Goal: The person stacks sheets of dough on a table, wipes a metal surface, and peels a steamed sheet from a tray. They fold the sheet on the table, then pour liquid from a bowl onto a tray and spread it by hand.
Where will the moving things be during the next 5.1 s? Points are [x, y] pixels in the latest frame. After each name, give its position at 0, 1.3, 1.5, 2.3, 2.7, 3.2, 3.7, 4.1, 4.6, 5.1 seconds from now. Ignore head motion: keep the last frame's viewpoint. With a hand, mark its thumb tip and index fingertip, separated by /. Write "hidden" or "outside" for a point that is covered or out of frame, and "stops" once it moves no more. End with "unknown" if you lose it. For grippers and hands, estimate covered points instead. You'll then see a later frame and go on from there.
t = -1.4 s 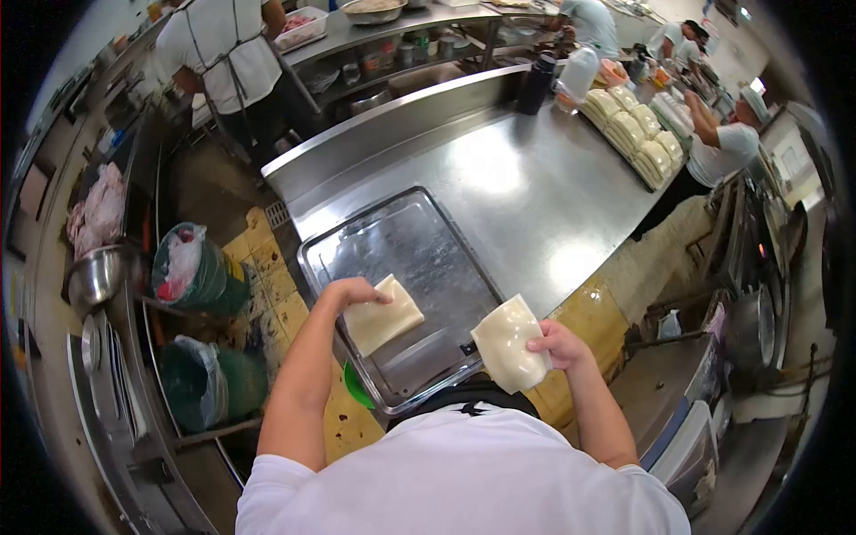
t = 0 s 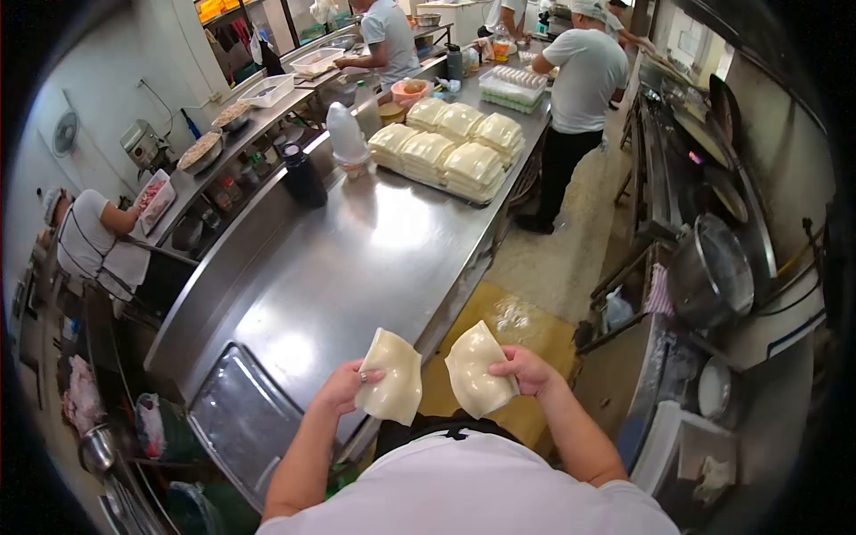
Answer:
folded rice noodle sheet: [477, 370] [480, 108] [458, 103] [430, 107] stops
folded rice noodle sheet: [389, 377] [456, 157] [459, 152] [461, 144] [462, 140] [435, 127] [389, 138] stops
left hand: [383, 373]/[389, 365] [453, 144]/[451, 148] [456, 139]/[453, 144] [458, 131]/[455, 138] [457, 128]/[455, 134] [431, 115]/[427, 120] [388, 132]/[383, 135] [394, 131]/[388, 133] [400, 136]/[386, 139] [464, 187]/[456, 191]
right hand: [491, 370]/[477, 358] [484, 94]/[476, 98] [462, 90]/[454, 94] [435, 95]/[428, 98] [450, 97]/[447, 94] [437, 110]/[431, 117] [398, 123]/[394, 126] [402, 125]/[398, 127] [414, 122]/[409, 117] [467, 173]/[456, 174]

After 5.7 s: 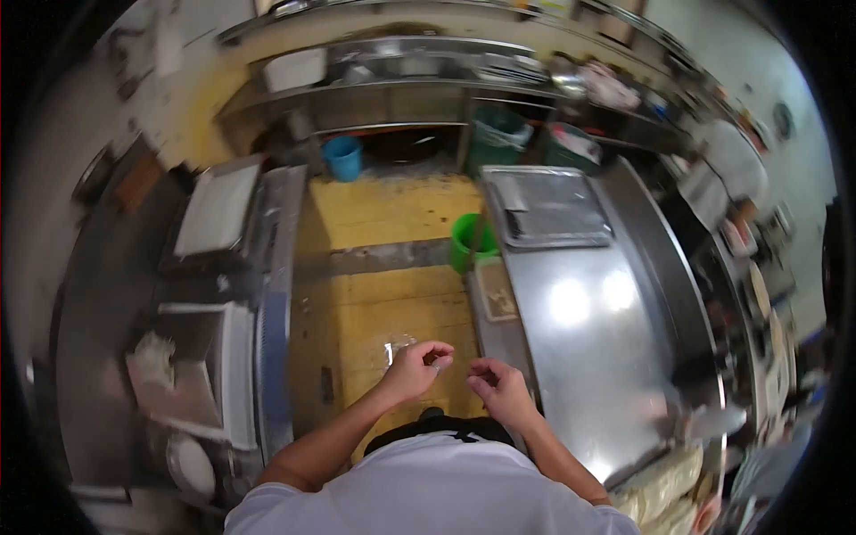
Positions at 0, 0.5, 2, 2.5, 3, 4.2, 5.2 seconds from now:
steel steamer lid: [181, 368] [181, 368] [181, 368] [181, 368] [181, 368] [138, 365] outside
white towel: [152, 361] [152, 361] [152, 361] [152, 361] [152, 361] [119, 352] [190, 490]
left hand: [449, 360]/[450, 352] [343, 304]/[342, 302] [257, 313]/[257, 321] [272, 309]/[273, 317] [252, 349]/[253, 356] [266, 465]/[268, 467] [422, 427]/[425, 437]
right hand: [472, 380]/[474, 366] [363, 299]/[360, 294] [221, 236]/[221, 238] [229, 241]/[231, 242] [178, 284]/[178, 283] [110, 352]/[112, 337] [195, 481]/[165, 449]

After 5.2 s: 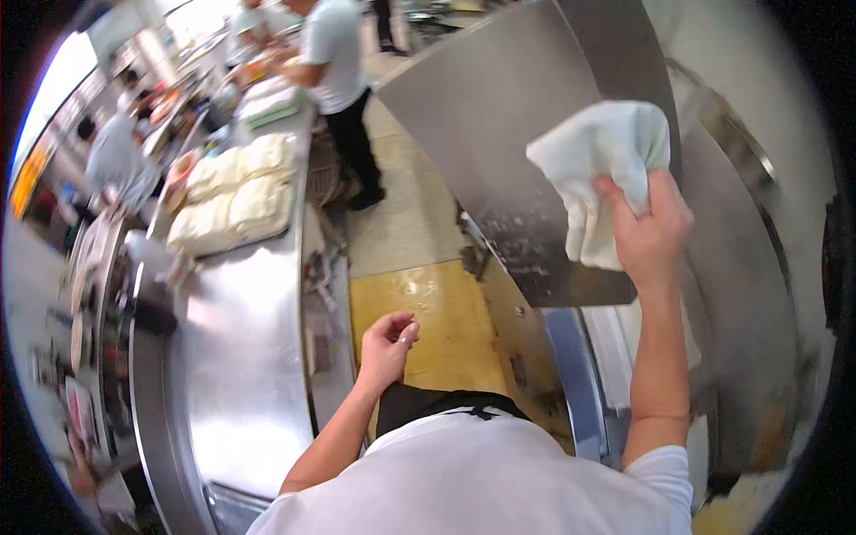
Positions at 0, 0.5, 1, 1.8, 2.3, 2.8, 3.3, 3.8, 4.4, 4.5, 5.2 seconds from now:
steel steamer lid: [548, 154] [293, 259] [260, 304] [252, 297] stops
white towel: [602, 174] [273, 258] [231, 295] [223, 290] stops
white steaming cloth: [617, 336] [617, 336] [617, 336] [617, 336] [617, 336] [617, 336] [617, 336] [641, 327] [642, 327] [651, 318] [627, 331]
large steamed rice sheet: hidden hidden hidden [650, 324] [650, 324] [650, 324] [650, 324] [638, 329] [638, 328] [644, 323] [623, 331]
left hand: [413, 326]/[411, 317] [228, 331]/[222, 326] [215, 359]/[207, 356] [273, 296]/[272, 287] [470, 327]/[474, 318] [566, 371]/[569, 364] [635, 290]/[635, 286] [669, 244]/[666, 240] [672, 243]/[674, 243] [674, 236]/[677, 235] [519, 234]/[520, 232]
right hand: [600, 184]/[635, 196] [267, 263]/[272, 247] [219, 293]/[222, 283] [337, 295]/[343, 282] [520, 378]/[532, 373] [629, 437]/[644, 437] [669, 435]/[672, 439] [698, 367]/[699, 368] [706, 374]/[706, 376] [714, 368]/[715, 369] [739, 365]/[741, 363]

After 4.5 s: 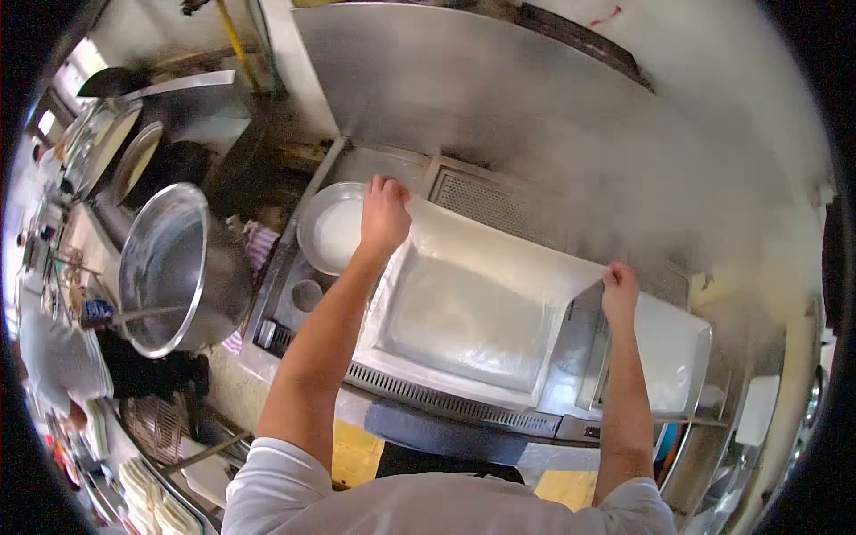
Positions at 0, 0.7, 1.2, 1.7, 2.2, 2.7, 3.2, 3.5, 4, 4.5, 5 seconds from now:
white steaming cloth: [468, 305] [409, 509] outside outside outside outside outside outside outside outside outside
large steamed rice sheet: [465, 318] [399, 533] outside hidden hidden outside stops
left hand: [397, 197]/[401, 192] outside unknown
right hand: [607, 273]/[609, 272] outside unknown

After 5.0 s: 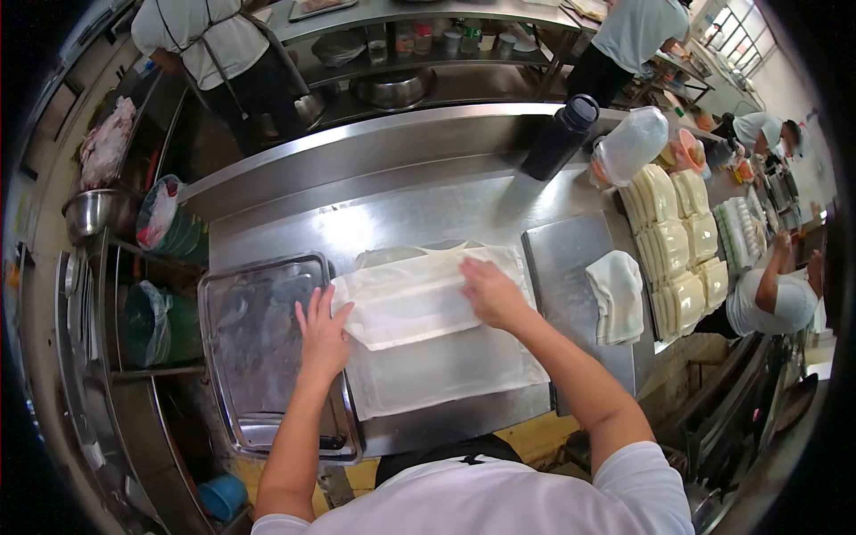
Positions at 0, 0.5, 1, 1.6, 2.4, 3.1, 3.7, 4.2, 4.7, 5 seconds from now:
white steaming cloth: [435, 321] [436, 325] [427, 312] [428, 327] [428, 326] [440, 382] [450, 371] stops
left hand: [343, 334]/[351, 308] [345, 338]/[353, 321] [342, 312]/[339, 308] [357, 395]/[357, 391] [347, 360]/[343, 353] [389, 483]/[387, 461] [520, 517]/[536, 510] outside outside outside
right hand: [467, 289]/[467, 268] [500, 225]/[519, 191] [463, 294]/[464, 262] [513, 344]/[509, 327] [476, 348]/[477, 314] [530, 457]/[529, 447] [538, 522]/[552, 512] outside outside outside

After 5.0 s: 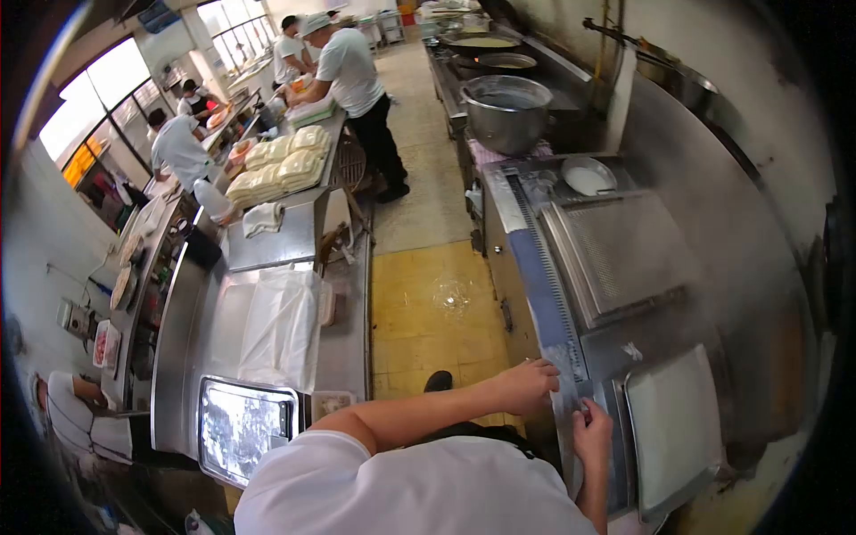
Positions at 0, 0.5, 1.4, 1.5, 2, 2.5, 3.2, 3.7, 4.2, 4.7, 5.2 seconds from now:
wet white steaming cloth: [673, 428] [673, 428] [673, 428] [669, 431] [664, 432] [694, 431] [775, 335] [651, 141] [588, 112] [589, 121] [577, 256]
left hand: [543, 403]/[552, 391] [647, 409]/[654, 404] [676, 392]/[678, 390] [690, 384]/[695, 380] [691, 375]/[692, 370] [705, 343]/[709, 343] [754, 180]/[753, 191] [607, 36]/[610, 45] [554, 33]/[559, 35] [552, 47]/[556, 50] [583, 187]/[584, 188]
right hand: [578, 416]/[584, 403] [670, 477]/[681, 469] [695, 472]/[691, 475] [706, 456]/[706, 456] [705, 465]/[705, 461] [737, 480]/[741, 475] unknown

